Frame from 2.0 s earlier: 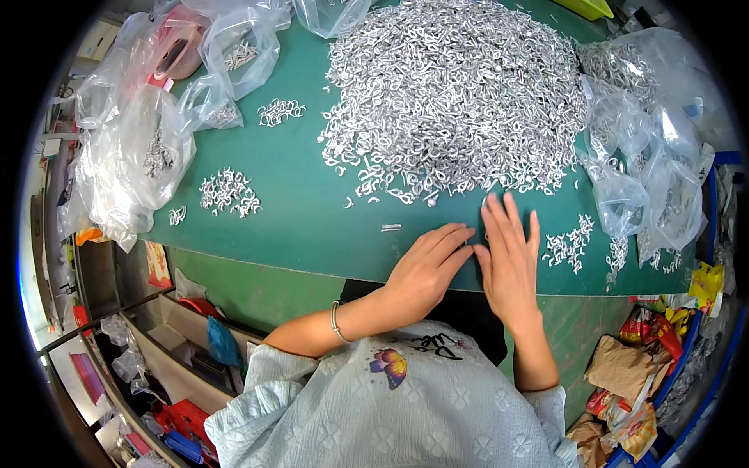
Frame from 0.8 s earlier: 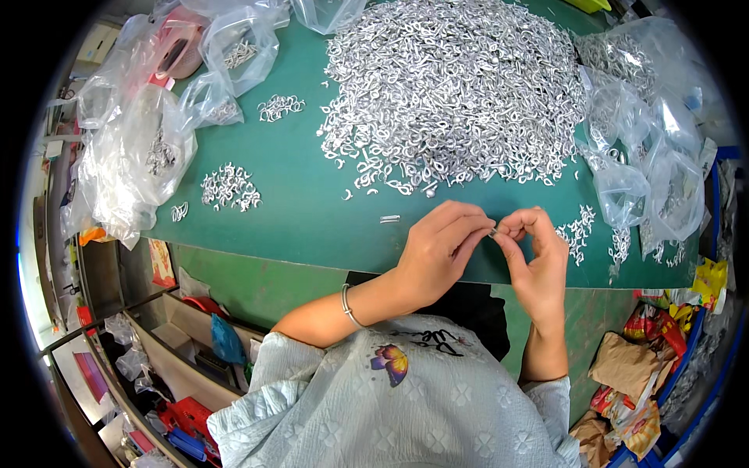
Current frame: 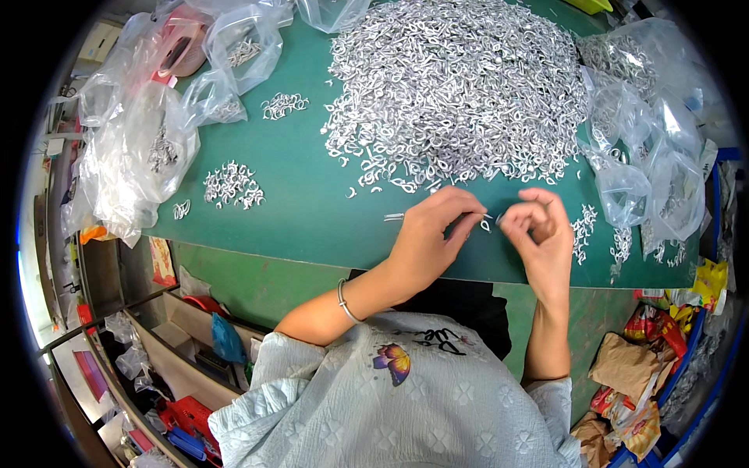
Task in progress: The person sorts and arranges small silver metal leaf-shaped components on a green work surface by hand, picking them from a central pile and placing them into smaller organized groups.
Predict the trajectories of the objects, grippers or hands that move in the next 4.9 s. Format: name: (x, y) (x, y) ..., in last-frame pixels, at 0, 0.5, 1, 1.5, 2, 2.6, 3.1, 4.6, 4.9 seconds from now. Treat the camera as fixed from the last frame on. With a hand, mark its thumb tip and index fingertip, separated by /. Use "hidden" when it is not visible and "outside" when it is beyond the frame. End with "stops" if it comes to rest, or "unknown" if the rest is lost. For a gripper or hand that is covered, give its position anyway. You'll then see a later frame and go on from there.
silver wire ring: hidden hidden hidden hidden hidden (462, 207) (462, 207) (491, 190) (492, 191)
small curved silver piece: (499, 218) (496, 198) (496, 198) (496, 198) (496, 198) hidden hidden hidden hidden
left hand: (472, 219)/(478, 209) (458, 284)/(463, 294) (436, 254)/(465, 260) (619, 251)/(615, 264) (588, 257)/(605, 236) (431, 142)/(435, 121) (444, 204)/(453, 186) (482, 193)/(481, 187) (482, 194)/(483, 189)
right hand: (503, 221)/(514, 203) (465, 256)/(465, 214) (452, 315)/(446, 284) (611, 288)/(626, 275) (593, 250)/(604, 230) (483, 230)/(481, 205) (484, 217)/(490, 198) (497, 191)/(493, 180) (491, 195)/(488, 179)

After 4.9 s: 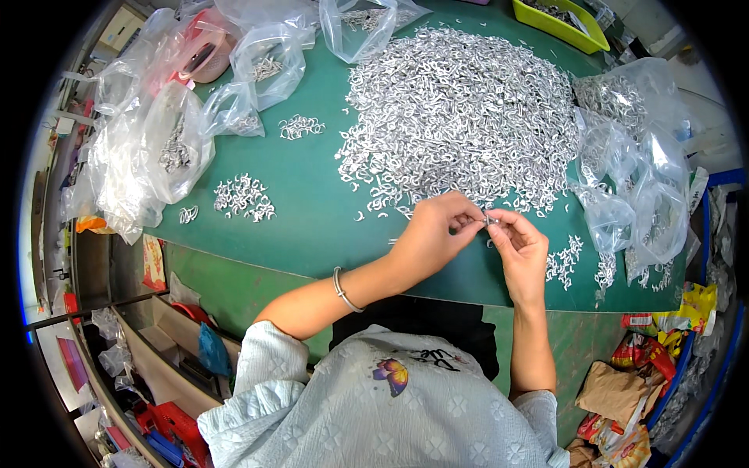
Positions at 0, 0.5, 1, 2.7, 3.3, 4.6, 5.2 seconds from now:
silver wire ring: (487, 221) (486, 220) (482, 210) (310, 124) stops
left hand: (478, 224)/(479, 220) (483, 228)/(483, 220) (479, 216)/(476, 207) (415, 207)/(435, 183) (400, 258)/(414, 240) (392, 247)/(391, 235) (388, 258)/(391, 241)
right hand: (486, 226)/(484, 211) (491, 222)/(492, 215) (498, 217)/(502, 218) (450, 242)/(446, 204) (465, 253)/(472, 215) (446, 265)/(446, 238) (443, 274)/(435, 244)

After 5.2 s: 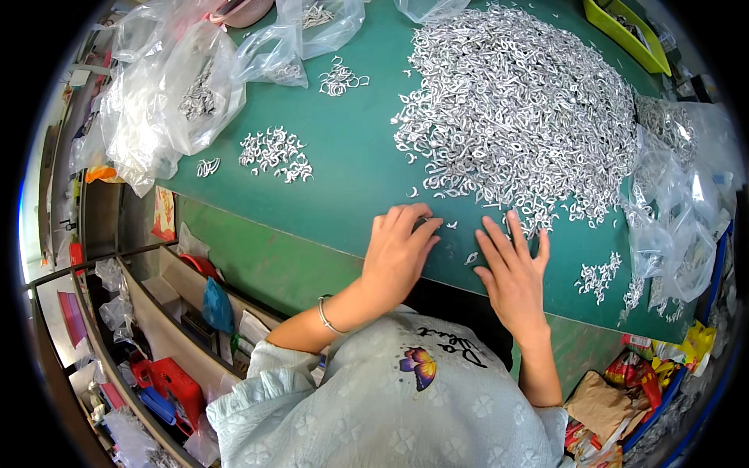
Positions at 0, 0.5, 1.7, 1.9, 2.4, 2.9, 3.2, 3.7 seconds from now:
thin silver bar: hidden hidden (462, 220) (462, 220) (462, 220) (449, 224) (441, 226) hidden
small bunch of thin silver bars: (454, 225) (454, 225) (454, 225) (454, 225) (454, 225) (454, 225) (454, 225) (436, 246)
left hand: (433, 241)/(441, 224) (438, 254)/(444, 244) (424, 258)/(435, 246) (422, 258)/(434, 247) (437, 254)/(447, 241) (447, 221)/(454, 216) (427, 229)/(430, 222) (433, 255)/(435, 242)
right hand: (484, 267)/(484, 234) (511, 251)/(519, 223) (476, 262)/(487, 218) (505, 261)/(511, 232) (489, 229)/(495, 221) (489, 235)/(493, 228) (487, 235)/(493, 229) (481, 238)/(482, 233)

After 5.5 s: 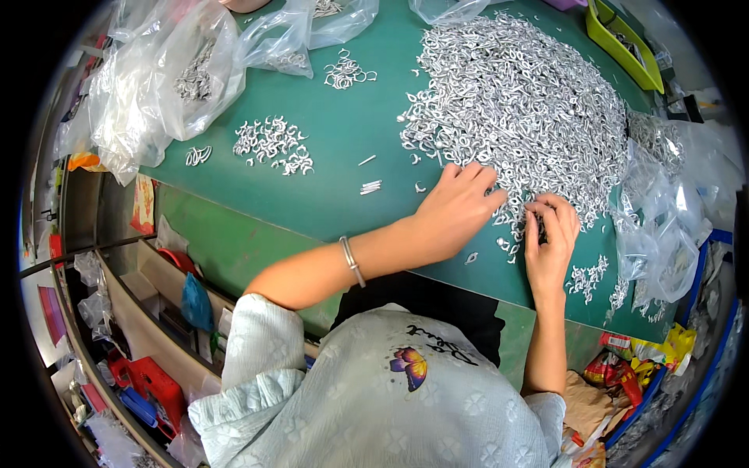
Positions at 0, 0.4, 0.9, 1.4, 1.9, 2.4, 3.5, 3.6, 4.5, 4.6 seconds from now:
left hand: (482, 212)/(493, 199) (471, 202)/(477, 196) (448, 207)/(449, 199) (396, 189)/(400, 181) (440, 221)/(446, 206) (450, 217)/(455, 205) (382, 184)/(388, 165) (387, 173)/(396, 151) (435, 195)/(438, 189) (407, 186)/(409, 178)
right hand: (531, 215)/(533, 207) (526, 219)/(525, 206) (478, 224)/(478, 197) (460, 231)/(464, 202) (458, 238)/(457, 207) (484, 231)/(480, 200) (444, 229)/(441, 188) (462, 228)/(461, 191) (490, 222)/(494, 189) (490, 219)/(493, 185)

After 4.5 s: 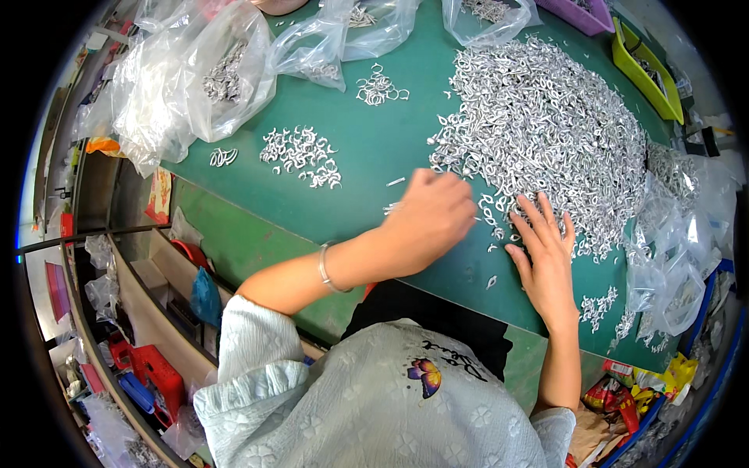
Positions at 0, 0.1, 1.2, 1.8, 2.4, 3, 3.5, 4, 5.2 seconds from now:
left hand: (459, 218)/(463, 213) (433, 207)/(436, 200) (448, 162)/(442, 155) (396, 193)/(398, 185) (388, 192)/(393, 187) (470, 149)/(474, 138) (449, 168)/(445, 161) (458, 147)/(460, 139) (403, 214)/(406, 181)
right hand: (509, 248)/(516, 216) (510, 245)/(516, 213) (524, 221)/(523, 215) (505, 250)/(511, 207) (536, 247)/(543, 222) (510, 238)/(519, 201) (551, 251)/(566, 226) (466, 238)/(480, 199) (459, 263)/(487, 218)

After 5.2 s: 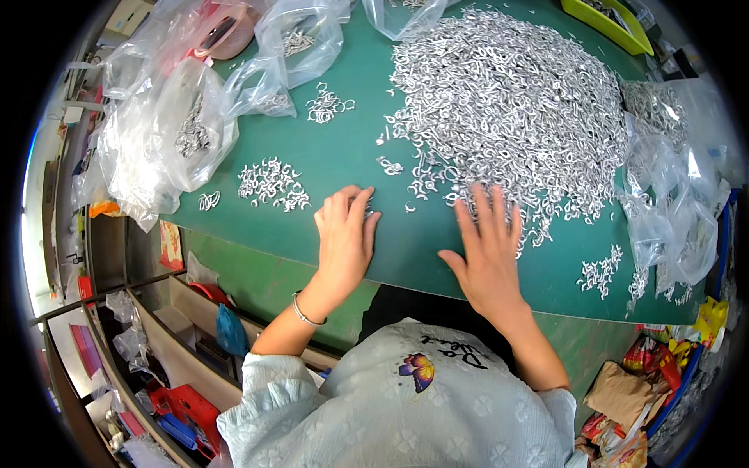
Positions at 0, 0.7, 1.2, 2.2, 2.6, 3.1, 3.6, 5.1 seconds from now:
left hand: (376, 219)/(369, 187) (465, 193)/(493, 180) (469, 171)/(497, 152) (489, 193)/(504, 178) (506, 186)/(504, 179) (488, 228)/(500, 233) (461, 169)/(458, 150) (496, 216)/(503, 209)
right hand: (441, 255)/(457, 204) (503, 207)/(510, 180) (542, 192)/(546, 176) (538, 198)/(543, 192) (561, 203)/(562, 194) (532, 208)/(537, 202) (509, 211)/(517, 201) (538, 223)/(541, 216)

